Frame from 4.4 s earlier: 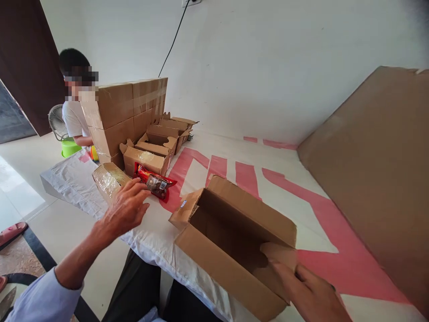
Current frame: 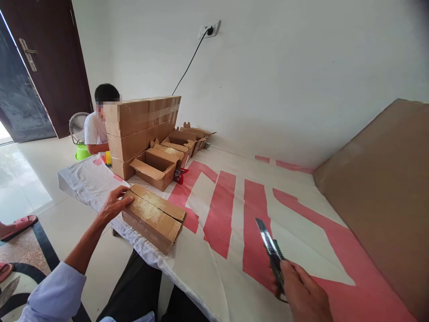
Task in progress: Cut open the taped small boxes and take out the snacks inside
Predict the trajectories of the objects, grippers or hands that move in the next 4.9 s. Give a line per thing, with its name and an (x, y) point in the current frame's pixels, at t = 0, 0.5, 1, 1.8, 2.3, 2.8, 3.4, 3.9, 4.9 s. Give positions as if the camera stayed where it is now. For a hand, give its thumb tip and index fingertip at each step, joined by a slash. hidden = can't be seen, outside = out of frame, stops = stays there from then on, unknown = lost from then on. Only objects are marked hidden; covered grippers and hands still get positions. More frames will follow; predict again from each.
small taped cardboard box: (153, 217) (163, 222) (165, 225) (163, 225) (162, 222) (167, 218) (177, 220) (185, 229) (193, 237)
green utility knife: hidden (206, 222) (183, 209) (164, 203) (200, 206) (285, 279) (322, 304) stops
yellow snack box: hidden hidden hidden hidden hidden hidden (172, 226) (181, 231) (197, 209)
left hand: (135, 197)/(133, 192) (136, 201)/(139, 201) (140, 208)/(143, 202) (140, 209)/(146, 203) (131, 208)/(143, 197) (140, 207)/(149, 193) (149, 234)/(155, 190) (159, 240)/(163, 198) (163, 229)/(164, 189)

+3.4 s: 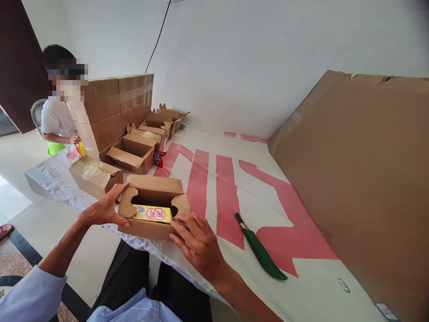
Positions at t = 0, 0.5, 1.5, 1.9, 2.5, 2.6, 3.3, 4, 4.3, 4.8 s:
small taped cardboard box: (153, 209) (160, 217) (167, 225) (170, 224) stops
yellow snack box: (151, 214) (161, 216) (171, 194) (174, 181) (162, 165) (165, 162) (161, 161) (161, 162) (163, 164) (164, 166)
left hand: (130, 226)/(132, 181) (141, 230)/(141, 188) (143, 219)/(140, 178) (161, 195)/(159, 177) (147, 169)/(144, 163) (150, 169)/(144, 163) (152, 172)/(148, 172) (152, 171)/(147, 171) (151, 176)/(149, 172) (154, 177)/(150, 175)
right hand: (176, 231)/(167, 225) (176, 219)/(169, 211) (175, 181)/(173, 167) (183, 156)/(181, 147) (184, 171)/(175, 170) (187, 167)/(176, 165) (178, 160)/(169, 159) (175, 161)/(169, 162) (179, 166)/(170, 164) (180, 168)/(172, 169)

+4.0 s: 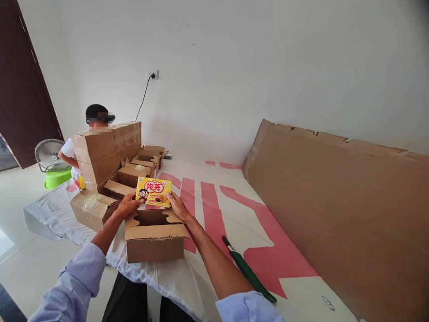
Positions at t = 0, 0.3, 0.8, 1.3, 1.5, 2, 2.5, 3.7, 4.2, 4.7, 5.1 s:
open empty cardboard box: (119, 185) (119, 185) (119, 185) (119, 185) (119, 185) (119, 185) (119, 185) (131, 182) (139, 176) stops
small taped cardboard box: (155, 235) (155, 235) (155, 235) (155, 235) (156, 240) (156, 242) (157, 249) (161, 247) stops
yellow snack box: (153, 192) (155, 195) (156, 196) (163, 197) (179, 196) (185, 204) (186, 208) (193, 218) (195, 221) (193, 217) (192, 217)
left hand: (146, 201)/(143, 201) (146, 205)/(145, 202) (148, 206)/(146, 204) (146, 211)/(146, 201) (140, 236)/(138, 224) (135, 243)/(138, 228) (131, 230)/(137, 217) (140, 197)/(135, 195) (146, 187)/(143, 185) unknown
right hand: (165, 192)/(161, 192) (168, 196)/(162, 194) (168, 198)/(164, 198) (173, 205)/(172, 196) (187, 205)/(188, 198) (190, 215)/(196, 211) (192, 221)/(197, 218) (195, 231)/(202, 233) (197, 235)/(204, 235) (195, 231)/(202, 233) (193, 231)/(200, 232)

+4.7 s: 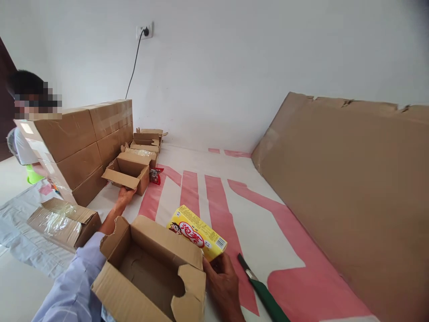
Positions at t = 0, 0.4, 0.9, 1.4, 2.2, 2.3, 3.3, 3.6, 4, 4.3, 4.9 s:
small taped cardboard box: (153, 272) (153, 272) (133, 200) (115, 172) (111, 199) (112, 202) (113, 198) (107, 199) stops
yellow snack box: (196, 233) (195, 234) (162, 225) (134, 201) hidden hidden hidden hidden hidden hidden hidden
small taped cardboard box: (64, 224) (64, 224) (64, 224) (64, 224) (64, 224) (64, 224) (64, 224) (61, 241) (81, 256) (122, 282) (140, 283)
right hand: (199, 253)/(207, 251) (198, 257)/(205, 252) (157, 230)/(160, 222) (135, 205)/(140, 201) (133, 201)/(135, 190) (134, 200)/(135, 190) (163, 243)/(161, 236) (199, 290)/(196, 280) (176, 285)/(172, 271) (177, 294)/(168, 270) (188, 295)/(178, 270)

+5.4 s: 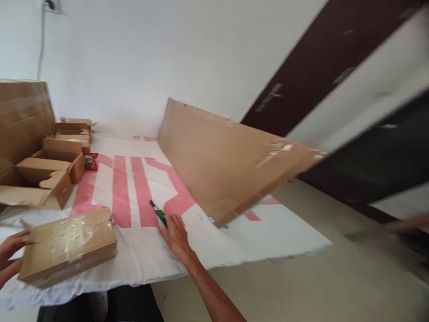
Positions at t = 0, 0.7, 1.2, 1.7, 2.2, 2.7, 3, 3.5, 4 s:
green utility knife: (161, 216) (151, 211) (107, 239) (100, 233) (92, 236) (82, 239) (81, 236) (90, 234) hidden
small taped cardboard box: (76, 254) (74, 254) (72, 264) (72, 262) (68, 262) (70, 260) (72, 260) (75, 256) (78, 257)
right hand: (162, 226)/(162, 222) (147, 217)/(148, 226) (101, 246)/(99, 247) (93, 240)/(93, 239) (83, 242)/(85, 246) (68, 245)/(73, 255) (66, 241)/(81, 251) (85, 235)/(104, 241) unknown

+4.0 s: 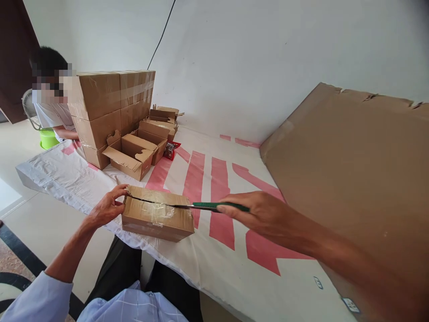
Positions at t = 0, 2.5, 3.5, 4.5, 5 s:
small taped cardboard box: (158, 214) (153, 206) (165, 218) (163, 216) (163, 210)
left hand: (126, 208)/(138, 195) (133, 204)/(141, 181) (143, 211)/(141, 213) (134, 210)/(122, 211) (133, 199)/(130, 205)

